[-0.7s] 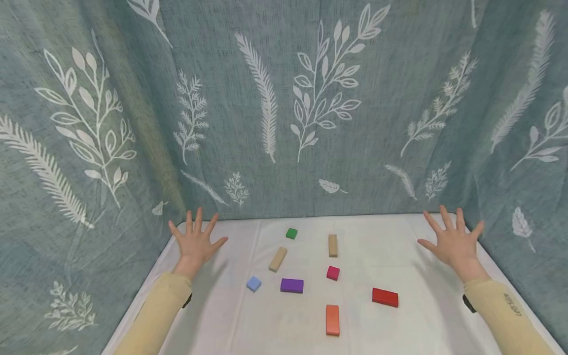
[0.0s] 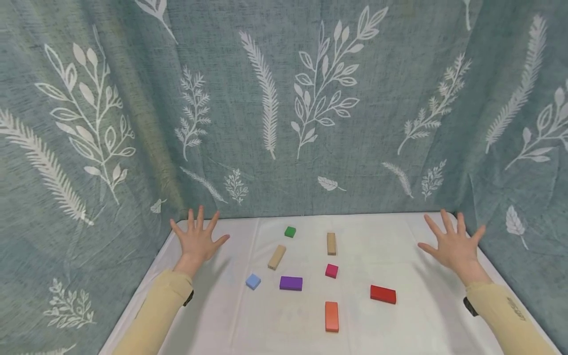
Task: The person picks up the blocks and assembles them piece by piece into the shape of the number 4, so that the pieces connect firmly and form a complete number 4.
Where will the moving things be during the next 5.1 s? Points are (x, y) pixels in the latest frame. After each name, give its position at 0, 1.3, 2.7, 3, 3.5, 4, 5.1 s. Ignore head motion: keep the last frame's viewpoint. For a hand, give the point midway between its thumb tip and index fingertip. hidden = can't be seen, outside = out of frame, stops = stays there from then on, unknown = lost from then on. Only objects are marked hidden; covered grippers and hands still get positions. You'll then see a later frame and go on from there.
left hand: (214, 222) (227, 229) (266, 257) (274, 264) (283, 276) (294, 287) (309, 309)
right hand: (406, 228) (389, 243) (361, 272) (355, 278) (349, 289) (341, 305) outside

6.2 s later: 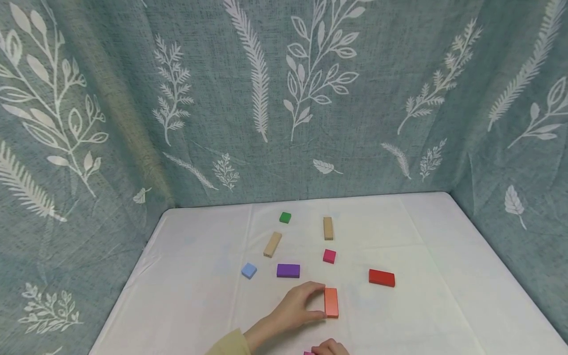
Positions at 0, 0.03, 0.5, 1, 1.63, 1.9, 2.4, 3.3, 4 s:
orange rectangular block: (331, 302) (331, 302) (331, 302) (331, 302) (330, 303) (330, 302) (330, 300) (329, 283) (328, 274)
magenta rectangular block: (308, 353) (308, 353) (307, 353) (310, 350) (314, 345) (319, 339) (327, 327) (341, 303) (343, 305)
left hand: (315, 296) (315, 296) (318, 297) (317, 298) (317, 299) (316, 298) (317, 298) (315, 279) (314, 270)

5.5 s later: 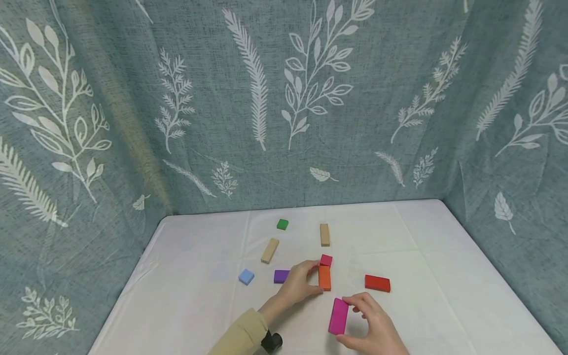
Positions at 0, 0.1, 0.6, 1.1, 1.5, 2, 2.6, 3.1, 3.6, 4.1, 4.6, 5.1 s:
magenta rectangular block: (338, 317) (338, 316) (340, 318) (340, 320) (340, 321) (341, 316) (343, 309) (340, 305) (337, 306) stops
left hand: (311, 272) (311, 272) (312, 274) (314, 275) (314, 274) (314, 275) (315, 274) (312, 269) (318, 263) stops
right hand: (324, 312) (325, 312) (326, 314) (326, 317) (326, 317) (326, 312) (329, 305) (326, 303) (323, 303) (322, 301) stops

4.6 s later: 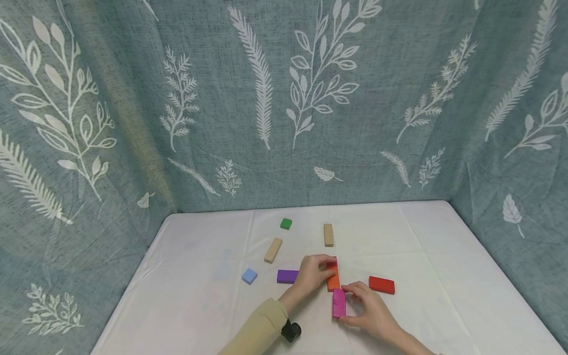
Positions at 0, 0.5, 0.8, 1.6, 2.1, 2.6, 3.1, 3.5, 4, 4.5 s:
right hand: (325, 299) (323, 301) (323, 301) (322, 300) (321, 301) (346, 282) (366, 277) (367, 284) stops

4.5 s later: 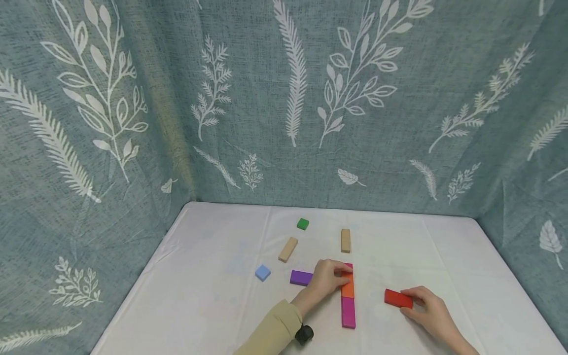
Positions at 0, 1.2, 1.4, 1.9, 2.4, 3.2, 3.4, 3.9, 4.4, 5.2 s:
red rectangular block: (399, 299) (396, 281) (393, 277) (386, 264) (376, 260) (370, 263) (370, 265) (367, 268) stops
right hand: (385, 297) (383, 279) (382, 274) (374, 263) (365, 258) (360, 261) (358, 264) (356, 267) stops

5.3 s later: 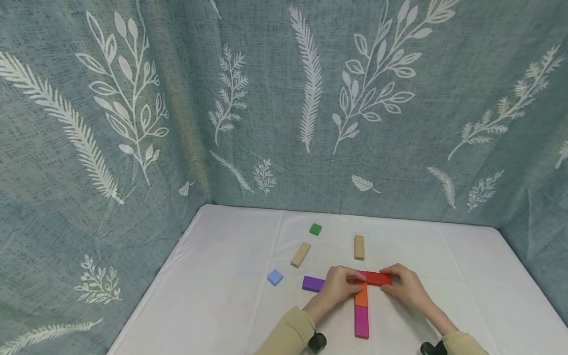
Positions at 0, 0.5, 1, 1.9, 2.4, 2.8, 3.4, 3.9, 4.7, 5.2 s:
right hand: (366, 276) (366, 276) (366, 276) (366, 275) (369, 263) (370, 252) (365, 241) (365, 235) (360, 228) (351, 237)

